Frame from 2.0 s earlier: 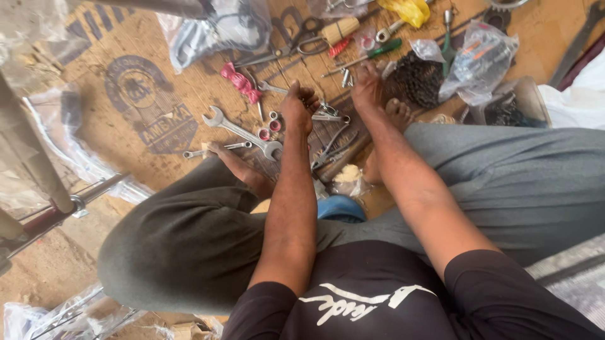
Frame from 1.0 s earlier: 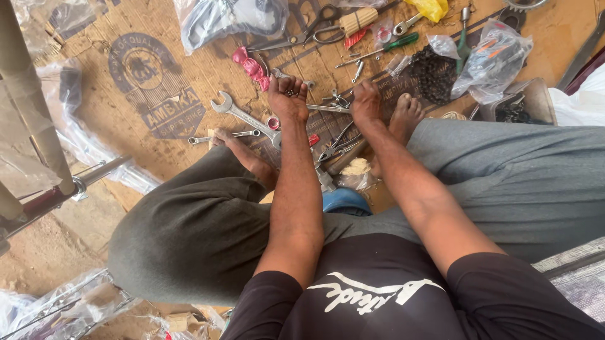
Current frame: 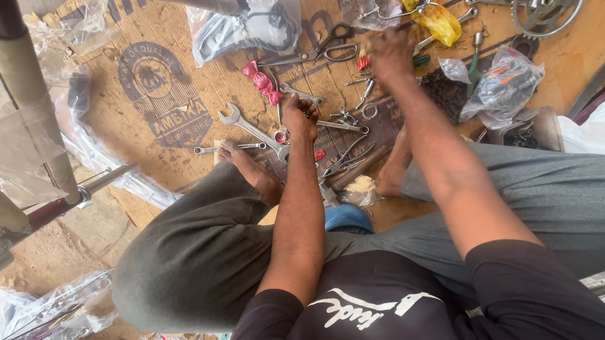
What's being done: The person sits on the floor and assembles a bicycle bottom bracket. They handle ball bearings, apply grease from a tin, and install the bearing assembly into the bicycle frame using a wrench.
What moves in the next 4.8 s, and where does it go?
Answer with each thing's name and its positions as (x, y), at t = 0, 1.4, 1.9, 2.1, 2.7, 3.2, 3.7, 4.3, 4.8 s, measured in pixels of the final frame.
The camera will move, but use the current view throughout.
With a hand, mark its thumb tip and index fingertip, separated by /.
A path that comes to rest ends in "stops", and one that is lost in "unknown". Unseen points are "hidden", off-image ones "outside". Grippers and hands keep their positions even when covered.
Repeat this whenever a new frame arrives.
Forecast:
bunch of steel ball bearings: (306, 110) (323, 104) (323, 107) (324, 105) stops
tan paper-wrapped part: (372, 44) (373, 14) stops
small red packet: (363, 62) (353, 71) (354, 75) (354, 76) (345, 18) stops
pink-tinted packet with metal ring: (396, 56) (396, 56) (396, 56) (396, 56) (388, 55) (392, 57) (389, 61) (388, 68) (385, 59)
green-handled screwdriver: (412, 64) (412, 64) (412, 64) (412, 64) (412, 64) (412, 64) (412, 64) (395, 72) (402, 70)
left hand: (293, 93)/(302, 101) (312, 86)/(324, 93) (313, 85)/(323, 93) (313, 83)/(323, 91) (307, 85)/(321, 91) (312, 83)/(324, 91) stops
right hand: (375, 52)/(374, 39) (365, 69)/(363, 58) (361, 71)/(364, 65) (360, 76)/(359, 70) (384, 51)/(389, 42) (399, 46)/(396, 41) (391, 57)/(396, 52) (390, 68)/(389, 64) (395, 47)/(393, 42)

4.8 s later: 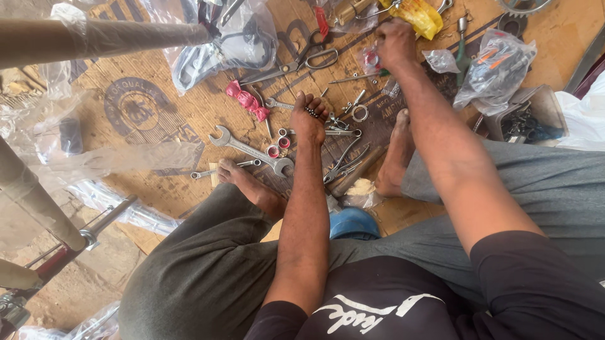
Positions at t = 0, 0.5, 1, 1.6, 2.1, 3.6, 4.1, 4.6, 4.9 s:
bunch of steel ball bearings: (311, 111) (316, 103) (322, 103) (326, 102) (324, 100) hidden hidden (333, 95) (324, 103)
small clear plastic packet: (391, 88) (391, 88) (391, 88) (391, 88) hidden (333, 98) (329, 92) (344, 80) (357, 82)
green-handled screwdriver: (377, 75) (377, 75) (377, 75) (377, 75) (379, 70) (380, 60) stops
left hand: (299, 93)/(310, 100) (300, 87)/(317, 89) (310, 86)/(322, 93) (315, 83)/(328, 89) (315, 83)/(326, 86) (309, 80)/(328, 82) (305, 78)/(322, 75) (323, 77)/(334, 77) (314, 83)/(325, 87)
right hand: (382, 42)/(379, 37) (350, 69)/(349, 66) (416, 37)/(420, 36) (439, 12)/(437, 15) (383, 69)/(389, 61) (335, 107)/(333, 92) (339, 99)/(330, 84) (352, 91)/(351, 83) (363, 86)/(363, 86)

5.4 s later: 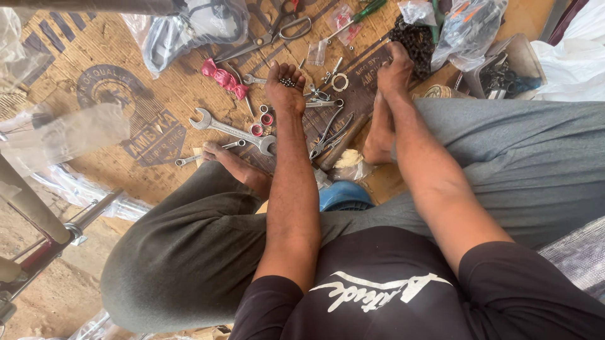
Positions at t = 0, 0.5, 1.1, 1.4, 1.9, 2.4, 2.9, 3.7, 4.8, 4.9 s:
bunch of steel ball bearings: (286, 82) (283, 87) (276, 94) (282, 91) (281, 82) (278, 82) (276, 81) (254, 68) (258, 84) (259, 85)
metal bearing cup with red grease: (257, 129) (257, 129) (257, 129) (257, 129) (257, 129) (257, 129) (250, 118) (235, 97) (224, 91) (225, 90)
left hand: (271, 62)/(284, 66) (267, 71)/(280, 75) (257, 76)/(273, 78) (261, 76)/(279, 75) (261, 68)/(282, 63) (297, 51)/(296, 58) (229, 104)/(224, 99) (239, 99)/(230, 95) (216, 96)/(231, 90) (220, 95)/(233, 88)
right hand: (388, 61)/(389, 41) (378, 46)/(377, 41) (344, 76)/(345, 69) (344, 74)/(342, 71) (327, 65)/(330, 61) (288, 58)/(280, 65) (273, 63)/(266, 68) (251, 37)/(242, 54) (267, 82)/(255, 74) (266, 83)/(254, 74)

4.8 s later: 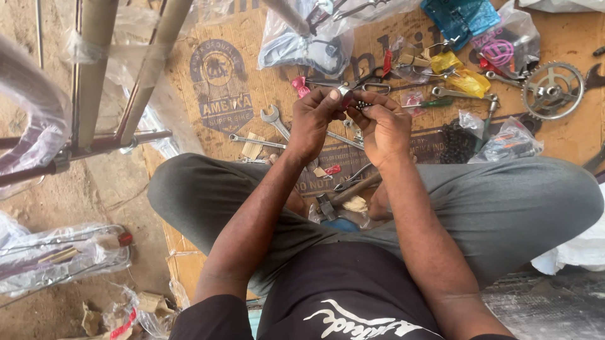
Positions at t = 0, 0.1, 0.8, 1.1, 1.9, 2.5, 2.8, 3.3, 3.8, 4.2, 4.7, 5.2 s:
left hand: (336, 93)/(344, 96) (339, 94)/(346, 96) (349, 98)/(354, 98) (348, 98)/(352, 102) (335, 91)/(345, 94) (341, 90)/(348, 103) (339, 93)/(345, 103) (342, 95)/(345, 103) (336, 83)/(344, 93) stops
right hand: (369, 108)/(365, 97) (368, 107)/(365, 97) (363, 104)/(363, 97) (361, 103)/(361, 98) (372, 106)/(371, 95) (362, 102)/(365, 95) (360, 106)/(362, 97) (355, 108)/(352, 99) (358, 96)/(358, 89) (355, 92)/(359, 85) (352, 94)/(360, 83) (349, 95)/(358, 87)

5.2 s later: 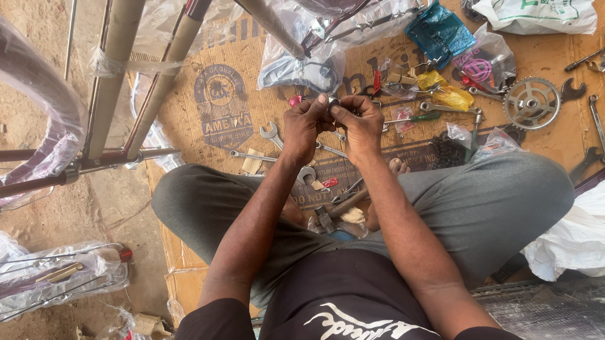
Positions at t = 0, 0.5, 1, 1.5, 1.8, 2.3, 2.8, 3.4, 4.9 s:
metal bearing cup with red grease: (332, 105) (317, 106) (323, 102) (330, 104) (330, 105) (327, 106) (326, 109) stops
left hand: (321, 97)/(330, 107) (307, 90)/(319, 101) (314, 95)/(324, 102) (322, 98)/(330, 105) (322, 98)/(331, 106) (322, 96)/(328, 108) (319, 97)/(327, 111) (312, 95)/(322, 110) (313, 97)/(322, 110)
right hand: (336, 109)/(343, 101) (352, 113)/(349, 101) (345, 110)/(344, 102) (343, 110)/(343, 104) (340, 110)/(343, 104) (339, 111)/(340, 104) (337, 110)/(341, 104) (346, 115)/(346, 106) (346, 112)/(347, 103)

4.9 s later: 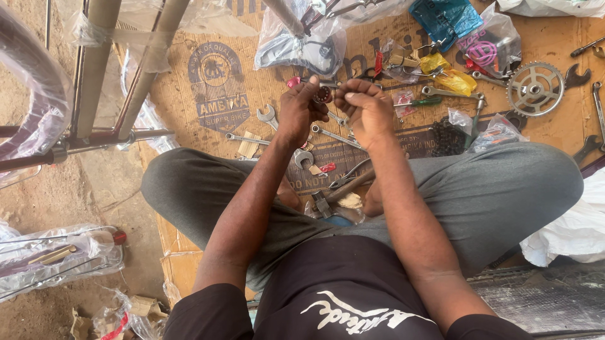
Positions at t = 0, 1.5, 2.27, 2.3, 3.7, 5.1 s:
bunch of steel ball bearings: hidden hidden (374, 109) (369, 113) hidden (359, 101)
metal bearing cup with red grease: (323, 94) hidden (324, 167) stops
metal bearing cup with red grease: hidden (299, 144) hidden hidden (337, 93) (324, 96)
left hand: (314, 79)/(323, 93) (329, 173)/(329, 171) (309, 141)/(302, 135) (309, 140)/(302, 135) (333, 94)/(338, 94) (313, 81)/(325, 98)
right hand: (348, 95)/(349, 85) (386, 96)/(381, 90) (387, 90)/(368, 98) (383, 91)/(366, 98) (352, 96)/(354, 89) (360, 102)/(356, 88)

